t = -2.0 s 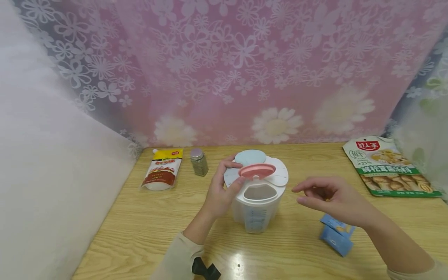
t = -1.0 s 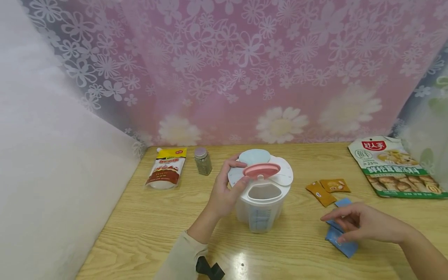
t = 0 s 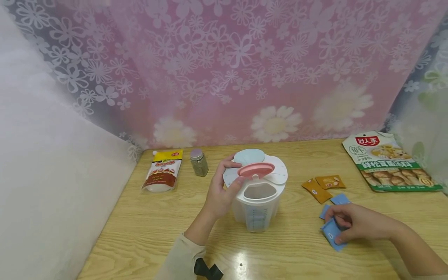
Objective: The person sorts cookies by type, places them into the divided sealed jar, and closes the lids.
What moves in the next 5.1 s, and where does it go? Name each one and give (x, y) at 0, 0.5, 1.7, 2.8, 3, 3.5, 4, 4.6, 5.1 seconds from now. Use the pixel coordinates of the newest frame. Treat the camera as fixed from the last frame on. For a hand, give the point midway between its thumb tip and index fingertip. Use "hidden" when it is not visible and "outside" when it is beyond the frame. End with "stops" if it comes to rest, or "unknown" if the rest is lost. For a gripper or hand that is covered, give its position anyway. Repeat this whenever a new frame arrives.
blue cookie packet: (334, 234) (332, 237) (318, 212) (276, 178) (267, 181) (260, 186) hidden hidden hidden
right hand: (336, 230) (338, 224) (335, 201) (295, 170) (286, 174) (278, 180) (281, 185) (302, 189) (314, 204)

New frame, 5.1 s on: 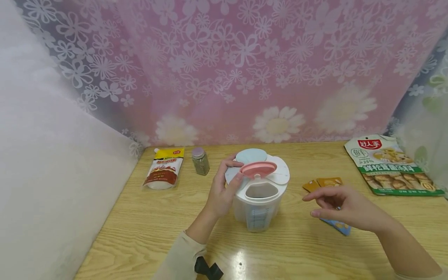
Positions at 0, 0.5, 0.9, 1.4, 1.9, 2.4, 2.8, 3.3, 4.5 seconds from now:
blue cookie packet: (338, 226) (338, 226) (338, 226) (336, 221) (336, 225) (332, 220) (323, 219) (312, 202) (267, 193)
right hand: (315, 205) (331, 210) (335, 211) (334, 213) (338, 215) (339, 208) (334, 206) (327, 189) (279, 185)

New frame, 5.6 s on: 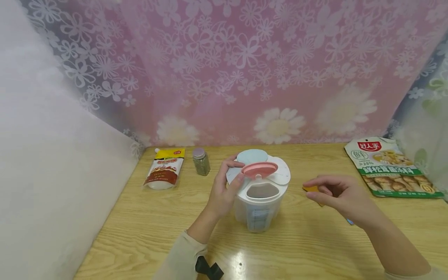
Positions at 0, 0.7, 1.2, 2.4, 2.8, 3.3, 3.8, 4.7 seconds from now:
blue cookie packet: (350, 222) (350, 222) (350, 222) (351, 209) (354, 210) (356, 213) (358, 215) (352, 205)
right hand: (312, 190) (332, 196) (344, 202) (348, 202) (350, 204) (350, 201) (351, 201) (360, 197)

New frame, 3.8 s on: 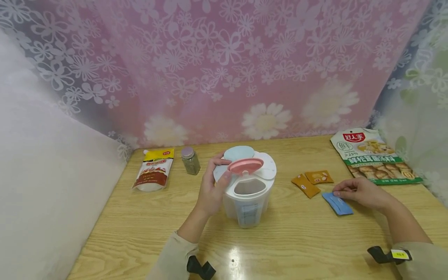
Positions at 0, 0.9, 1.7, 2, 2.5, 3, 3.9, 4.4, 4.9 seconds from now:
blue cookie packet: (337, 204) (328, 197) (302, 175) (291, 169) (257, 168) (247, 182) hidden hidden hidden
right hand: (338, 191) (344, 186) (328, 171) (317, 163) (283, 163) (266, 175) (265, 176) (261, 180) (264, 169)

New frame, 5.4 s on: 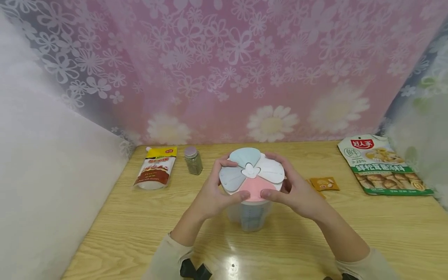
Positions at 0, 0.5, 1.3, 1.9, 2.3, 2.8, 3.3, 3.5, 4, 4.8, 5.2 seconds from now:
orange cookie packet: (317, 197) (317, 197) (317, 197) (317, 197) (317, 197) (317, 197) (317, 197) (317, 197) (315, 193) (317, 192) (317, 188)
right hand: (269, 174) (276, 172) (273, 182) (273, 179) (288, 175) (298, 177) (309, 180) (310, 184) (313, 187) (315, 191) (314, 185)

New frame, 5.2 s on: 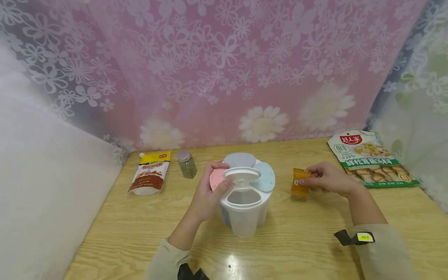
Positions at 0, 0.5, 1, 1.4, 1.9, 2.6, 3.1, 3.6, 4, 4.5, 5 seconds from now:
orange cookie packet: (301, 183) (296, 179) (292, 178) (277, 176) (258, 182) hidden hidden hidden hidden hidden hidden
right hand: (305, 181) (302, 179) (301, 176) (288, 177) (268, 187) (262, 193) (277, 185) (296, 173) (301, 168) (307, 168) (316, 177)

